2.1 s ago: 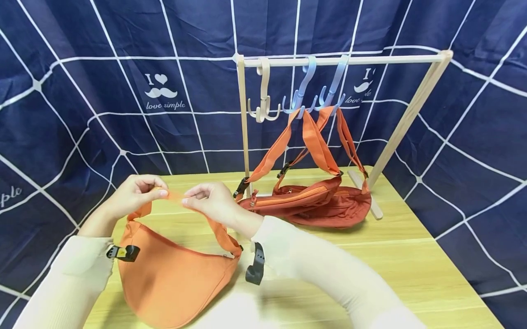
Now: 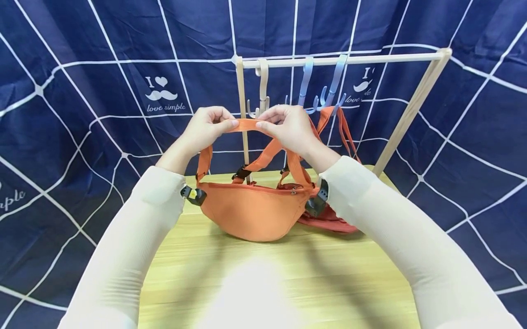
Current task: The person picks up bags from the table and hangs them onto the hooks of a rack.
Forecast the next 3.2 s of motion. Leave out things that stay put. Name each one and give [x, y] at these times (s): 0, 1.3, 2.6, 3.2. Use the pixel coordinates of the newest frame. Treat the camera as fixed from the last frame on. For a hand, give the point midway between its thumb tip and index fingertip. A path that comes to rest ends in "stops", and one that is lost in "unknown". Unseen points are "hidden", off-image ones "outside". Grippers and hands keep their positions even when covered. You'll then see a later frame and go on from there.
left hand: [243, 123] [250, 107] [238, 129] [225, 145]
right hand: [265, 121] [270, 104] [279, 122] [294, 131]

